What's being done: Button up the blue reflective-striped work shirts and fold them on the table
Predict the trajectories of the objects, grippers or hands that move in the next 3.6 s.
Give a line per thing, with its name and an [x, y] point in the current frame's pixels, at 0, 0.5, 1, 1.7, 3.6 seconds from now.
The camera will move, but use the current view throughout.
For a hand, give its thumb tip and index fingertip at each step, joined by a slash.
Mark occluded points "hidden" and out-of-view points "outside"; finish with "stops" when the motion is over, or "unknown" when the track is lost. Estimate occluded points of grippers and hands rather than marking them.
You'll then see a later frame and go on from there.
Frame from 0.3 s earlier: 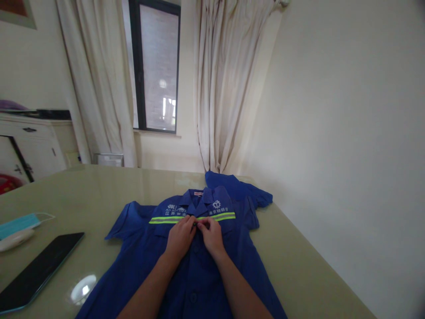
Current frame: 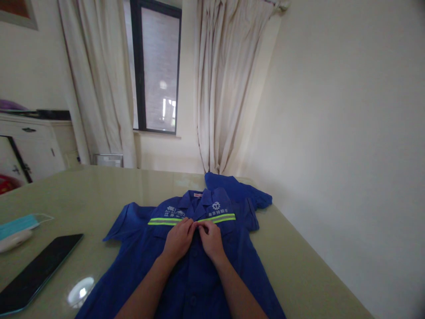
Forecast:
blue reflective-striped work shirt: [193, 261] [186, 255] [187, 254] [186, 256] [185, 261]
left hand: [193, 224]/[194, 228] [188, 224]/[183, 213] [188, 225]/[192, 219] [182, 227]/[187, 223] [157, 220]/[153, 213]
right hand: [200, 226]/[195, 225] [248, 215]/[261, 214] [250, 215]/[244, 208] [210, 230]/[214, 217] [212, 228]/[214, 219]

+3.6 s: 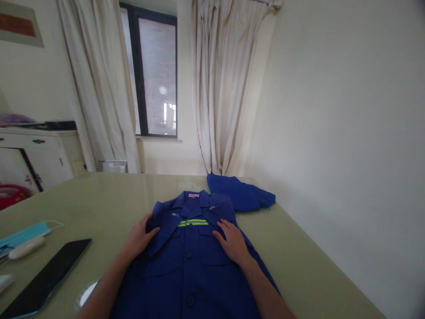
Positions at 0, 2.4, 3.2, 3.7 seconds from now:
blue reflective-striped work shirt: [190, 261] [211, 245] [208, 225] [206, 263]
left hand: [161, 222]/[157, 215] [127, 259]/[134, 224] [164, 228]/[154, 217] unknown
right hand: [215, 229]/[217, 220] [304, 239]/[295, 243] [256, 238]/[254, 225] [254, 251]/[255, 233]

